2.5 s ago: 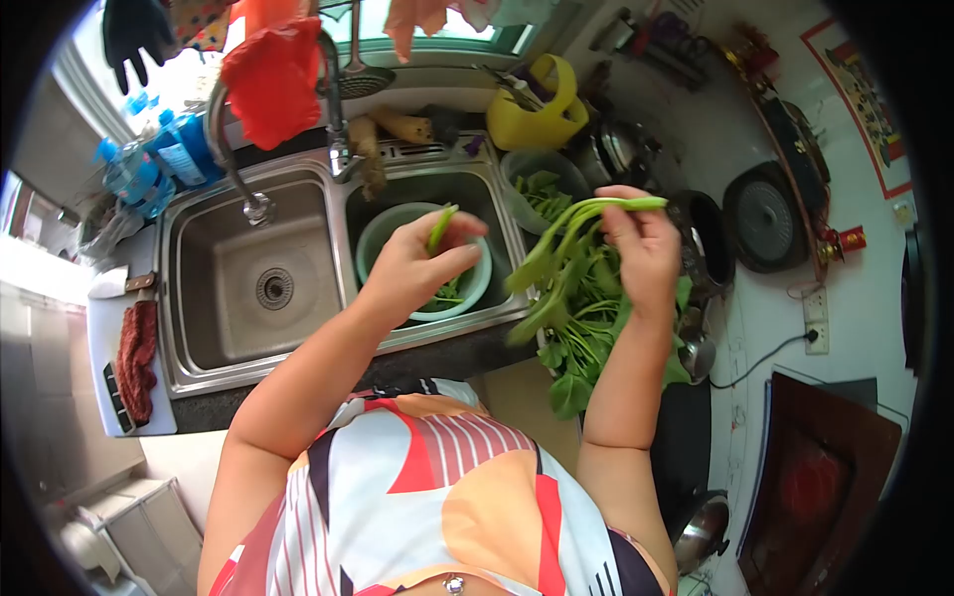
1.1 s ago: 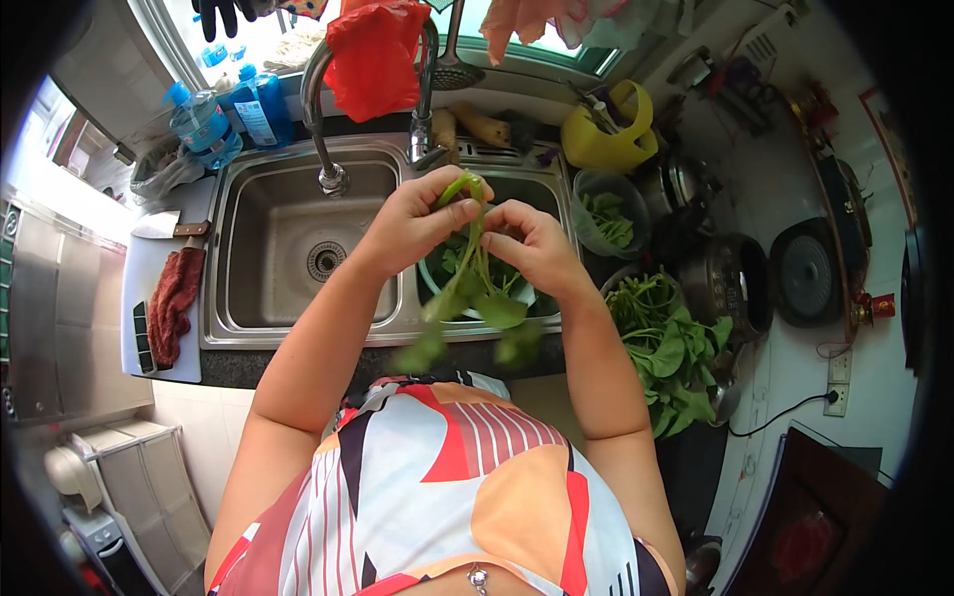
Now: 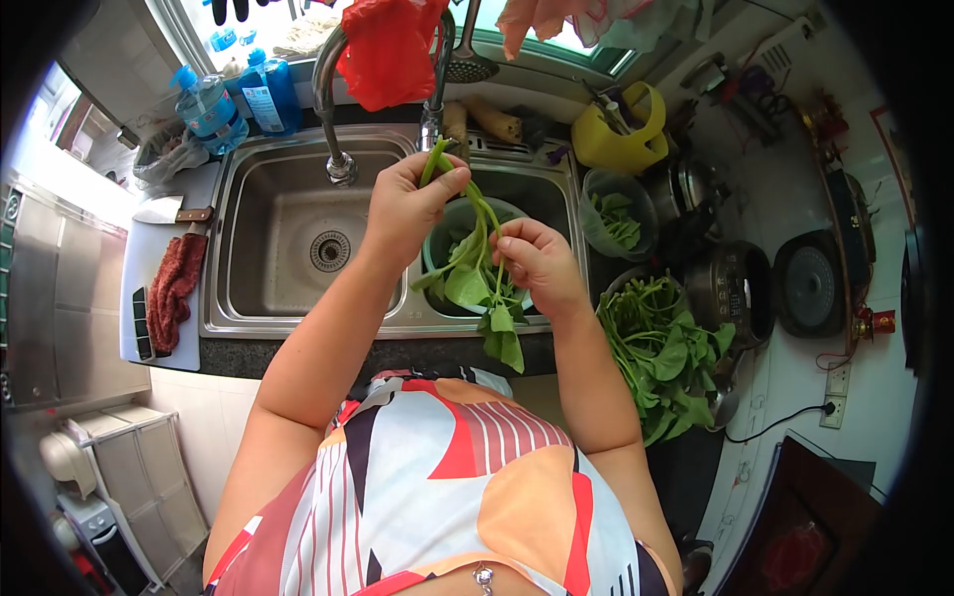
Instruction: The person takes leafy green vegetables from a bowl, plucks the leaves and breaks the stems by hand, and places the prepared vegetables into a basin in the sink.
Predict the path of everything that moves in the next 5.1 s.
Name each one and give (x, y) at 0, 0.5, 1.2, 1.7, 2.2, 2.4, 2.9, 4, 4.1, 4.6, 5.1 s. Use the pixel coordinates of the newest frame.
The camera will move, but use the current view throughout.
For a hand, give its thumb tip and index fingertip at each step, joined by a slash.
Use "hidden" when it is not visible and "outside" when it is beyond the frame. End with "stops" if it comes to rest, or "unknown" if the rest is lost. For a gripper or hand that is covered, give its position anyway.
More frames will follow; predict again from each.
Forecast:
short green stem piece: (431, 164) (435, 167) (421, 184) (430, 191) (455, 200) (426, 186) (411, 192) (434, 199) (434, 201) (422, 203) (444, 219)
branching leafy green sprig: (480, 238) (491, 241) (476, 249) (474, 253) (489, 260) (478, 248) (447, 249) (476, 257) (475, 259) (465, 259) (493, 249)
left hand: (467, 173)/(464, 172) (468, 178)/(467, 177) (442, 190)/(450, 188) (451, 203)/(458, 200) (479, 215)/(481, 214) (453, 196)/(458, 196) (431, 197)/(437, 197) (452, 209)/(463, 208) (448, 208)/(461, 208) (438, 205)/(451, 206) (472, 221)/(474, 221)
right hand: (505, 241)/(497, 238) (523, 232)/(519, 235) (577, 221)/(571, 222) (582, 212)/(577, 211) (510, 234)/(503, 242) (557, 220)/(557, 231) (620, 238)/(599, 242) (625, 225)/(613, 217) (581, 225)/(568, 222) (601, 188)/(608, 176) (497, 258)/(506, 254)

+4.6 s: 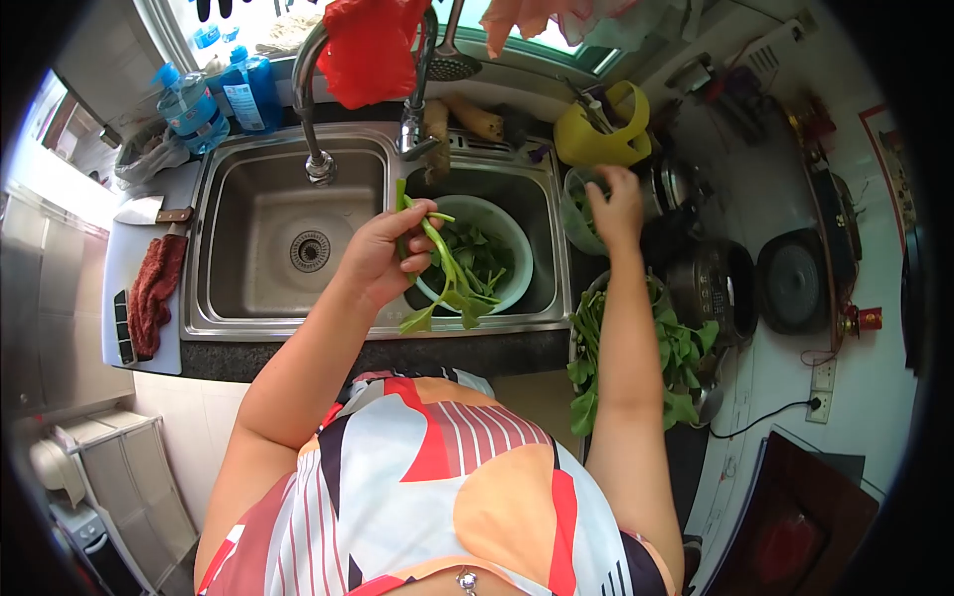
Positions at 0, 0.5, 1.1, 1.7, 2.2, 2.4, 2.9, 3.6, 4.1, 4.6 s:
short green stem piece: (401, 203) (423, 219) hidden hidden hidden hidden hidden hidden hidden hidden
branching leafy green sprig: (444, 259) (473, 248) (429, 211) (600, 191) hidden hidden hidden hidden hidden hidden
green sprig with broad leaves: hidden hidden hidden hidden hidden hidden (668, 335) (737, 324) (534, 278) (493, 266)
left hand: (417, 205)/(430, 205) (452, 220)/(454, 221) (413, 169)/(426, 184) (497, 210)/(497, 191) (451, 252)/(456, 246) (468, 260)/(475, 252) (491, 277)/(497, 269) (488, 284)/(495, 276) (581, 223)/(583, 203) (512, 202)/(505, 192)
right hand: (583, 186)/(591, 175) (477, 258)/(486, 254) (518, 218)/(515, 212) (587, 209)/(596, 211) (586, 341)/(598, 322) (591, 345)/(604, 335) (666, 320)/(671, 318) (766, 292)/(767, 292) (541, 249)/(537, 239) (511, 215)/(512, 211)

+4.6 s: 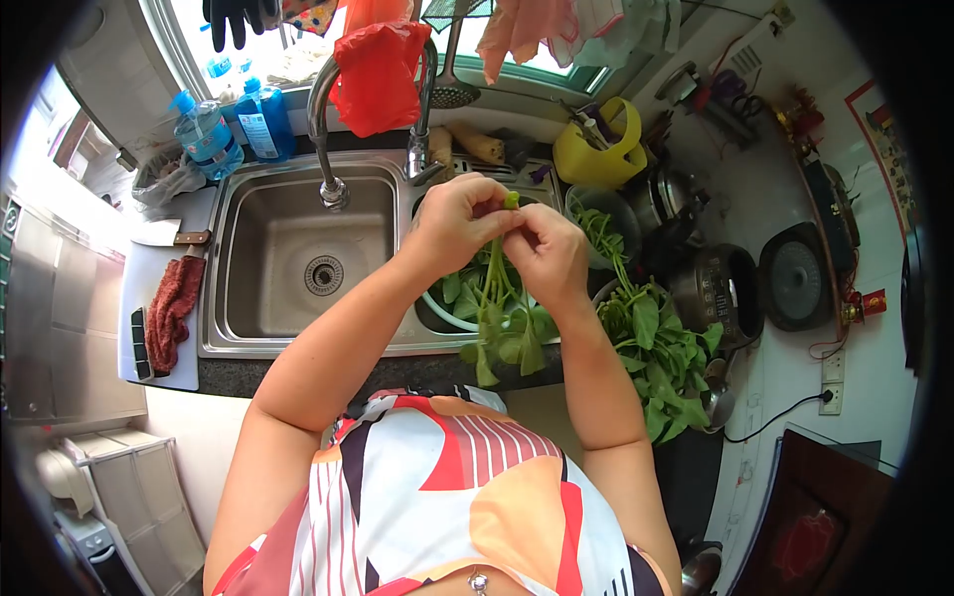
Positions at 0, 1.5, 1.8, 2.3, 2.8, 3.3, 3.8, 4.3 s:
green sprig with broad leaves: (496, 276) (485, 265) (484, 270) (492, 275) (495, 284) (565, 294) (621, 306) (582, 280)
left hand: (511, 216)/(505, 208) (467, 181)/(480, 171) (468, 193)/(478, 195) (472, 190)/(481, 194) (483, 208)/(485, 204) (519, 197)/(522, 201) (635, 253)/(627, 245) (555, 261)/(552, 262)
right hand: (511, 227)/(512, 224) (492, 239)/(474, 251) (480, 250)/(468, 255) (500, 238)/(485, 243) (493, 244)/(483, 253) (612, 258)/(602, 269) (678, 291)/(665, 290) (668, 253)/(652, 257)

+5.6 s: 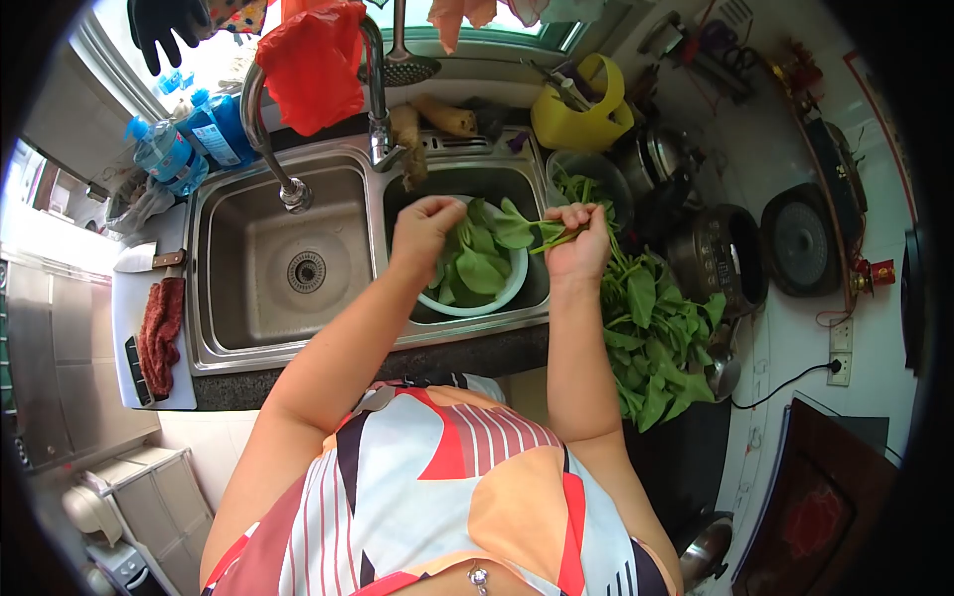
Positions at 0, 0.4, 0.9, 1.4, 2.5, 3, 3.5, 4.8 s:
thick-stemmed leafy green sprig: (613, 246) (613, 246) (616, 248) (525, 210) (450, 245) (453, 250) (390, 190) (380, 275)
left hand: (463, 207)/(465, 207) (439, 226)/(426, 222) (421, 251)/(421, 243) (509, 217)/(509, 212) (442, 224)/(450, 215) (442, 223)/(445, 218) (381, 184)/(385, 185) (400, 258)/(403, 262)
right hand: (599, 205)/(588, 210) (508, 216)/(512, 214) (617, 252)/(627, 249) (551, 244)/(554, 234) (461, 237)/(465, 235) (466, 247)/(464, 253) (536, 214)/(531, 220) (560, 205)/(551, 205)

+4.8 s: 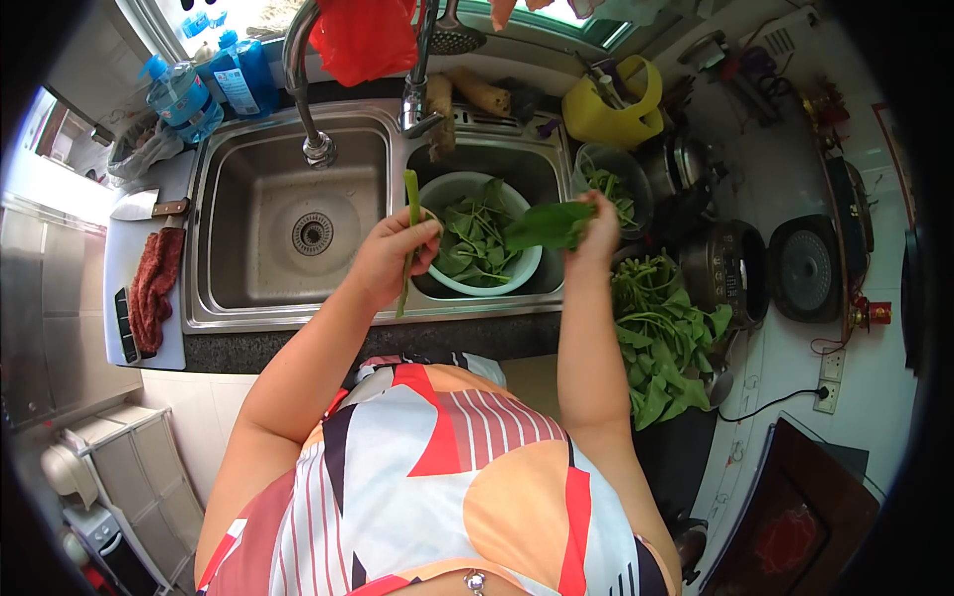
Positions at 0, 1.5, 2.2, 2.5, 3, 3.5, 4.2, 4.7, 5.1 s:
green sprig with heart-shaped leaves: hidden hidden (716, 288) (574, 236) (513, 240) (514, 233) (510, 248) (516, 254) (522, 251)
left hand: (434, 225)/(436, 231) (486, 245)/(492, 221) (512, 264)/(519, 248) (564, 210)/(569, 207) (510, 196)/(516, 212) (509, 200)/(513, 212) (514, 218)/(508, 225) (517, 220)/(514, 221) (522, 223)/(512, 224)
right hand: (592, 196)/(584, 195) (667, 222)/(674, 202) (716, 299)/(722, 294) (586, 254)/(586, 245) (532, 252)/(520, 255) (580, 212)/(567, 217) (511, 246)/(497, 250) (525, 240)/(513, 253) (537, 244)/(525, 261)

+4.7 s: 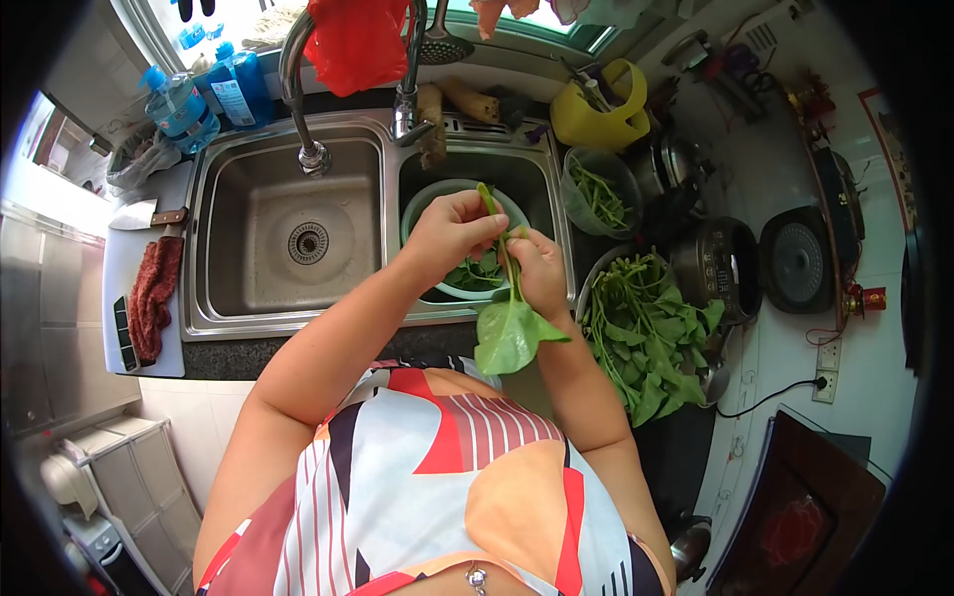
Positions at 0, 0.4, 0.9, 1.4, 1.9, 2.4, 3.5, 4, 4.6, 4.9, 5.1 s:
green sprig with heart-shaped leaves: (505, 253) (511, 250) (506, 229) (372, 203) (400, 211) (453, 222) (482, 147) (502, 167) (495, 163) (493, 163) (500, 178)
long curved leafy green sprig: hidden hidden hidden hidden hidden (701, 300) (498, 216) (496, 235) (488, 226) (484, 232) (486, 239)
left hand: (505, 221)/(502, 222) (510, 223)/(500, 224) (495, 195)/(486, 200) (380, 166)/(380, 171) (409, 176)/(407, 194) (471, 202)/(464, 216) (514, 173)/(502, 164) (509, 186)/(489, 177) (506, 181)/(496, 173) (506, 182)/(498, 173) (516, 195)/(509, 187)
right hand: (513, 240)/(502, 253) (525, 243)/(514, 259) (539, 242)/(527, 253) (559, 195)/(547, 197) (660, 279)/(662, 272) (703, 295)/(712, 292) (516, 198)/(504, 192) (526, 202)/(516, 205) (520, 200)/(510, 208) (520, 202)/(507, 202) (527, 212)/(510, 204)

